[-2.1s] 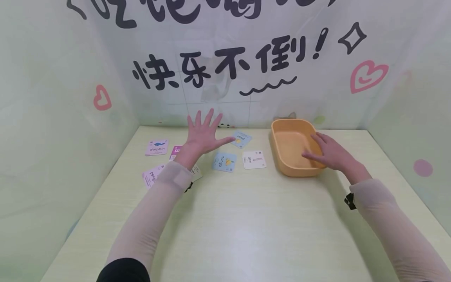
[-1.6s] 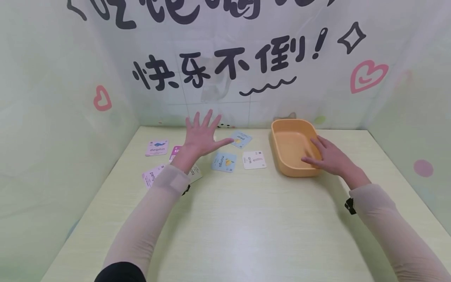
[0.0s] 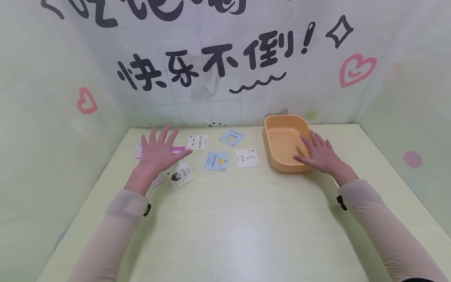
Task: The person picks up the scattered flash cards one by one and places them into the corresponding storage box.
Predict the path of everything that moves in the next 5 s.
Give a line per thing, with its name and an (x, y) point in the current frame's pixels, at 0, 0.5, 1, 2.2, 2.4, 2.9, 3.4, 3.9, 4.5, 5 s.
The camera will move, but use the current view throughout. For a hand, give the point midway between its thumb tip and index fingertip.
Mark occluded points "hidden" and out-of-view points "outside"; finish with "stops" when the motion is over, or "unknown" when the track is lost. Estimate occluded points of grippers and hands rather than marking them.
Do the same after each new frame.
pink penguin flash card: (155, 182) (155, 182) (155, 182) (147, 180) (146, 181) (147, 181) (151, 180) (154, 177) (159, 173) (168, 166)
left hand: (179, 139) (163, 148) (154, 162) (131, 183) (130, 183) (129, 181) (132, 177) (135, 174) (141, 170) (150, 163)

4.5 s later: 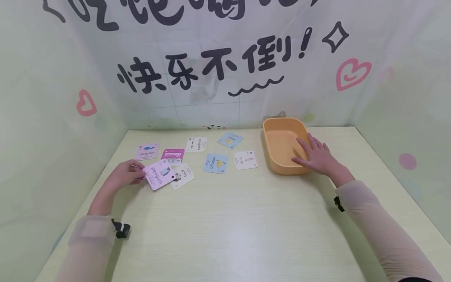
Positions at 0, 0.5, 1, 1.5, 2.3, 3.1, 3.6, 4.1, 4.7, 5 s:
pink penguin flash card: (159, 174) (168, 168) (180, 164) (194, 159) (218, 155) (234, 151) (242, 148) (251, 145) (261, 144) (265, 143)
left hand: (140, 171) (150, 165) (161, 160) (175, 155) (200, 150) (215, 146) (223, 142) (231, 141) (241, 140) (245, 140)

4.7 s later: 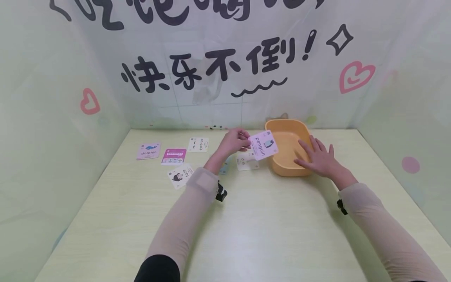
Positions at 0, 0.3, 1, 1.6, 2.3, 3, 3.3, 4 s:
pink penguin flash card: (264, 145) (267, 145) (275, 145) (282, 145) (284, 152) (287, 161) stops
left hand: (244, 140) (248, 140) (255, 142) (263, 143) (267, 146) (265, 145) (264, 144) (257, 141)

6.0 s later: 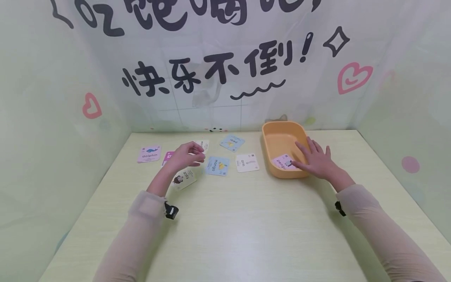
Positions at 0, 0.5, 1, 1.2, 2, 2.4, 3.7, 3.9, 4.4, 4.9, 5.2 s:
white face flash card: (183, 178) (183, 178) (183, 178) (183, 178) (183, 178) (183, 178) (182, 178) (182, 176) (183, 173) (188, 168) (194, 167)
left hand: (198, 154) (182, 161) (176, 167) (172, 170) (171, 178) (169, 181) (172, 180) (171, 177) (172, 170) (175, 164) (180, 162)

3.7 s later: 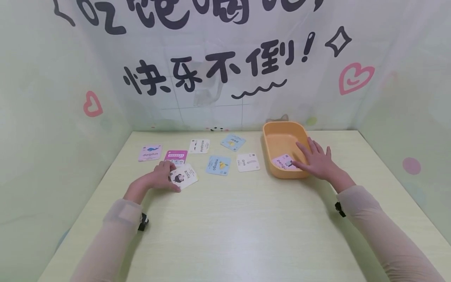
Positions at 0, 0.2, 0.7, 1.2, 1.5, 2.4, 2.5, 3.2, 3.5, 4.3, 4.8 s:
white face flash card: (183, 176) (183, 175) (184, 171) (189, 167) (194, 165) (213, 159) (217, 157) (234, 152) (239, 151) (253, 149) (263, 150)
left hand: (172, 179) (172, 176) (173, 169) (176, 163) (181, 161) (199, 154) (203, 153) (220, 147) (226, 145) (240, 144) (250, 144)

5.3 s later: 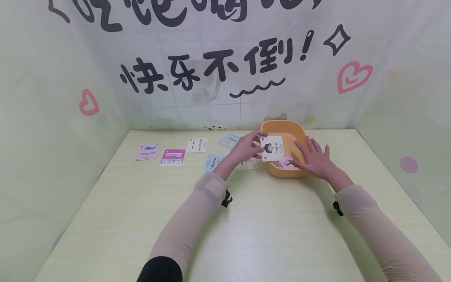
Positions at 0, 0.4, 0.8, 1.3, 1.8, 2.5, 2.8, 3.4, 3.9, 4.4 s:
white face flash card: (272, 148) (276, 149) (277, 150) (277, 151) (276, 150) (275, 153) (275, 153) (282, 161) stops

